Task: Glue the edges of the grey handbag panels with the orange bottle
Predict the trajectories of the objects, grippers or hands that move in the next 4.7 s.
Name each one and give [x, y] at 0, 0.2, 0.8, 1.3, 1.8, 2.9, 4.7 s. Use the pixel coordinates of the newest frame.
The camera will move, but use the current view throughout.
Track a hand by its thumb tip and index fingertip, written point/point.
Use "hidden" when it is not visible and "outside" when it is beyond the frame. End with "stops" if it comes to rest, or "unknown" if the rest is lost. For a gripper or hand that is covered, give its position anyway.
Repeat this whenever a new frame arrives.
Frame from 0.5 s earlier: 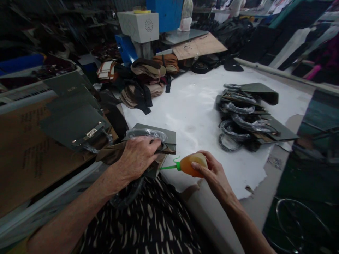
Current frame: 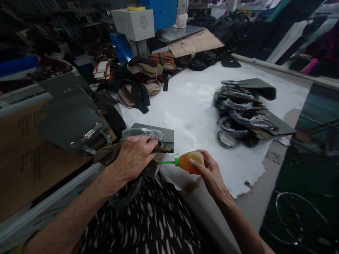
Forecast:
orange glue bottle with green nozzle: [190, 162] [190, 167] [190, 170] [193, 171] [190, 177] [193, 171] [322, 150]
grey handbag with plastic-wrapped handles: [135, 157] [135, 158] [135, 158] [135, 157] [135, 158] [135, 157] [133, 131]
left hand: [152, 152]/[154, 147] [153, 151]/[155, 147] [153, 151]/[154, 147] [153, 151]/[154, 147] [154, 151]/[155, 147] [154, 150]/[156, 143] [150, 116]/[152, 114]
right hand: [190, 158]/[194, 155] [192, 163]/[193, 159] [190, 166]/[192, 162] [195, 165]/[192, 165] [192, 170]/[189, 170] [194, 166]/[196, 161] [316, 157]/[295, 142]

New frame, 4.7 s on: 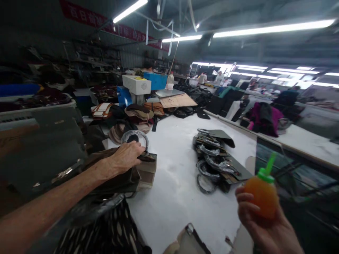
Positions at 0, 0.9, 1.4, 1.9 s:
orange glue bottle with green nozzle: [261, 195] [191, 159] [171, 150] [177, 152]
grey handbag with plastic-wrapped handles: [119, 173] hidden hidden [145, 182]
right hand: [259, 202]/[246, 188] [201, 154]/[188, 155] [180, 143]/[169, 148] [187, 147]/[174, 151]

